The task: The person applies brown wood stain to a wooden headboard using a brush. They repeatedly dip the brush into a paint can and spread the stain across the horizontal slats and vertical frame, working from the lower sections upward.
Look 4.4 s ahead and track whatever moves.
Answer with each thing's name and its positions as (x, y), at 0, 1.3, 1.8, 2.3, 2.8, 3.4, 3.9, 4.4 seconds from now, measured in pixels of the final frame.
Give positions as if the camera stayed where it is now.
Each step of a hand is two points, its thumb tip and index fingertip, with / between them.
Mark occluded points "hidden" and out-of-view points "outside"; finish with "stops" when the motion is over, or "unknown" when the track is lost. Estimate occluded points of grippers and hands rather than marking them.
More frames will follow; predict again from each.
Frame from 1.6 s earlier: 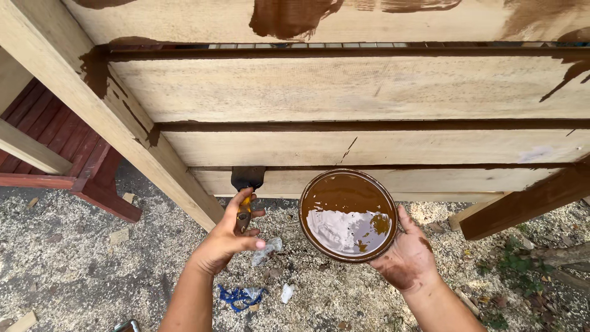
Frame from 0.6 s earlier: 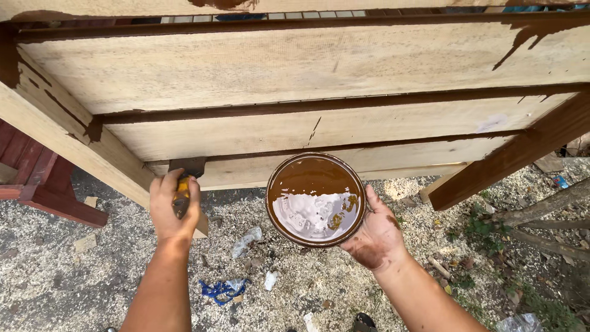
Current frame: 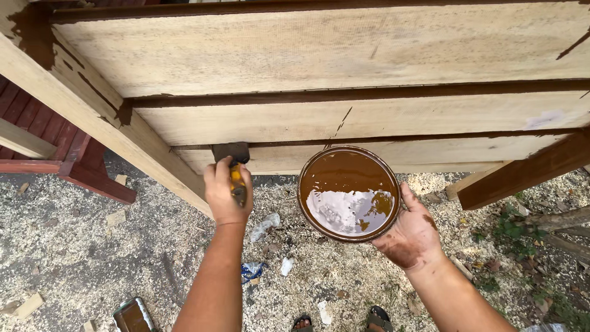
paintbrush with yellow and black handle: (235, 171) (263, 167) (297, 175) (343, 170) (193, 169) (196, 170) (190, 175) (188, 168)
round shallow container of brown stain: (348, 194) (392, 202) (406, 209) (414, 209) (391, 207) (344, 203) (342, 203) (334, 202)
left hand: (239, 165)/(227, 157) (271, 160)/(267, 154) (303, 170)/(298, 162) (345, 168)/(338, 159) (198, 164)/(190, 161) (204, 165)/(193, 163) (196, 170)/(186, 160) (196, 161)/(187, 156)
right hand: (404, 185)/(372, 182) (448, 204)/(417, 192) (465, 212)/(431, 201) (473, 213)/(441, 201) (447, 207)/(414, 198) (395, 197)/(366, 193) (391, 192)/(361, 191) (384, 189)/(352, 187)

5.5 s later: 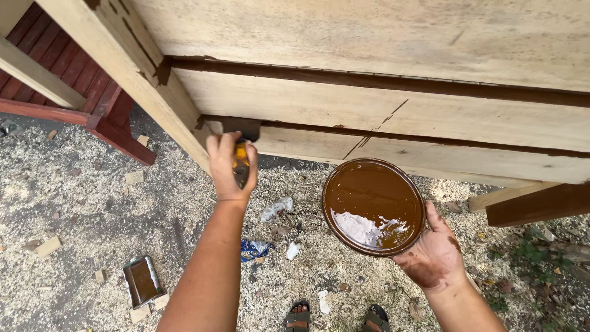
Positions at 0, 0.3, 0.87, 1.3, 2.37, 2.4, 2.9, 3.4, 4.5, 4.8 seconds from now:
paintbrush with yellow and black handle: (241, 147) (300, 157) (357, 172) (465, 179) (498, 175) (500, 174) outside outside outside outside
round shallow container of brown stain: (373, 207) (406, 220) (470, 238) (541, 256) outside outside outside (576, 207) (546, 191) outside
left hand: (251, 143)/(243, 135) (308, 153)/(302, 141) (366, 169)/(360, 156) (474, 177)/(468, 164) (513, 169)/(505, 154) (516, 171)/(507, 154) outside outside outside outside
right hand: (431, 208)/(400, 193) (467, 228)/(436, 215) (548, 255)/(497, 234) outside/(573, 256) outside outside outside outside outside/(574, 194) outside

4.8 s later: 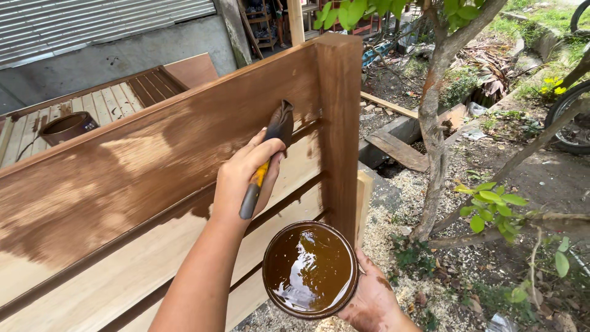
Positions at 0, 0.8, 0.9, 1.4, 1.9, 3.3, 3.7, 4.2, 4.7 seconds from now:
paintbrush with yellow and black handle: (269, 155) (109, 254) (72, 290) (253, 288) (148, 312) (255, 190) (258, 184) (274, 179) (241, 190)
round shallow container of brown stain: (310, 269) (301, 259) (294, 262) (272, 282) (259, 282) (291, 261) (299, 257) (298, 256) (304, 254)
left hand: (279, 155)/(279, 146) (128, 236)/(120, 229) (99, 274)/(85, 257) (236, 319)/(268, 256) (162, 300)/(140, 270) (256, 194)/(268, 172) (264, 178)/(272, 160) (274, 182)/(288, 156) (250, 185)/(257, 167)
right hand: (359, 248)/(325, 258) (339, 222)/(307, 240) (334, 225)/(301, 244) (309, 243)/(276, 263) (300, 240)/(269, 261) (335, 229)/(303, 246) (344, 228)/(311, 243) (342, 225)/(311, 238) (350, 225)/(320, 240)

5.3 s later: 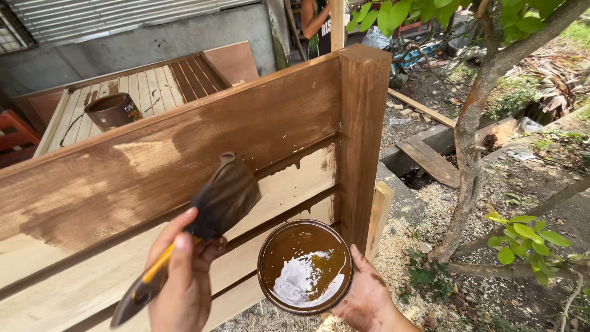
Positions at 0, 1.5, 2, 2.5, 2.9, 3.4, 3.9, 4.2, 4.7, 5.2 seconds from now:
paintbrush with yellow and black handle: (190, 235) (238, 207) (324, 174) (319, 175) (279, 185) (195, 217) (271, 156) (99, 236) outside outside
round shallow container of brown stain: (305, 267) (305, 259) (330, 255) (331, 255) (315, 258) (298, 264) (295, 262) (252, 281) (229, 294) (234, 299)
left hand: (187, 232)/(195, 210) (235, 224)/(252, 201) (333, 183)/(335, 173) (326, 191)/(330, 179) (287, 194)/(290, 183) (204, 230)/(213, 208) (278, 171)/(282, 158) (119, 245)/(117, 228) outside outside
right hand: (355, 245)/(319, 254) (360, 240)/(324, 248) (381, 238)/(345, 242) (382, 237)/(346, 244) (364, 236)/(329, 244) (346, 238)/(314, 246) (339, 235)/(303, 242) (296, 243)/(260, 262) (271, 248)/(236, 269) (275, 257)/(244, 277)

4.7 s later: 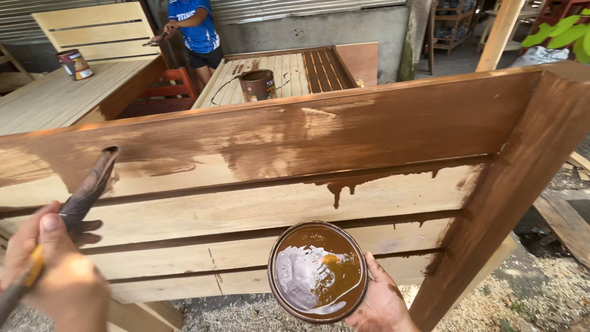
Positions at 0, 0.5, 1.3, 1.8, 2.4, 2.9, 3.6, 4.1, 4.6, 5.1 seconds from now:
paintbrush with yellow and black handle: (63, 226) (231, 284) (256, 297) (190, 284) (191, 192) (266, 210) (124, 205) (268, 215) (197, 211) (207, 224)
round shallow container of brown stain: (317, 272) (319, 279) (301, 302) (289, 297) (322, 277) (318, 278) (318, 278) stops
left hand: (52, 221)/(59, 213) (236, 273)/(235, 266) (271, 280)/(268, 269) (168, 271)/(191, 258) (193, 185)/(172, 183) (280, 209)/(258, 187) (134, 194)/(105, 192) (283, 222)/(288, 207) (217, 207)/(210, 196) (218, 232)/(216, 217)
right hand: (369, 249)/(330, 253) (369, 259)/(332, 264) (346, 272)/(311, 282) (332, 267)/(297, 277) (364, 251)/(341, 257) (357, 255)/(332, 261) (362, 254)/(341, 259) (368, 260)/(342, 264) (370, 262)/(347, 264) (369, 260)/(338, 267)

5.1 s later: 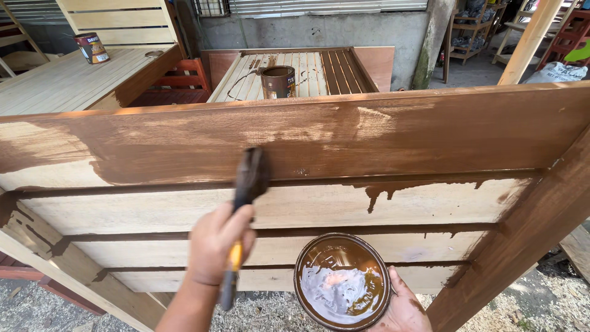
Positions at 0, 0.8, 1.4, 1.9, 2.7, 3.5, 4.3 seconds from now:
paintbrush with yellow and black handle: (241, 219) (302, 187) (373, 166) (248, 173) (419, 141) (219, 163) (283, 166)
round shallow container of brown stain: (342, 281) (337, 276) (367, 268) (361, 269) (379, 271) (352, 269) (328, 269)
left hand: (250, 228)/(251, 213) (312, 191)/(321, 174) (391, 169)/(383, 168) (255, 162)/(267, 160) (424, 142)/(437, 138) (224, 155)/(232, 148) (293, 174)/(297, 162)
right hand: (391, 267)/(358, 271) (385, 260)/(350, 264) (417, 254)/(384, 252) (415, 257)/(380, 258) (437, 269)/(419, 260) (407, 257)/(374, 258) (379, 252)/(351, 256)

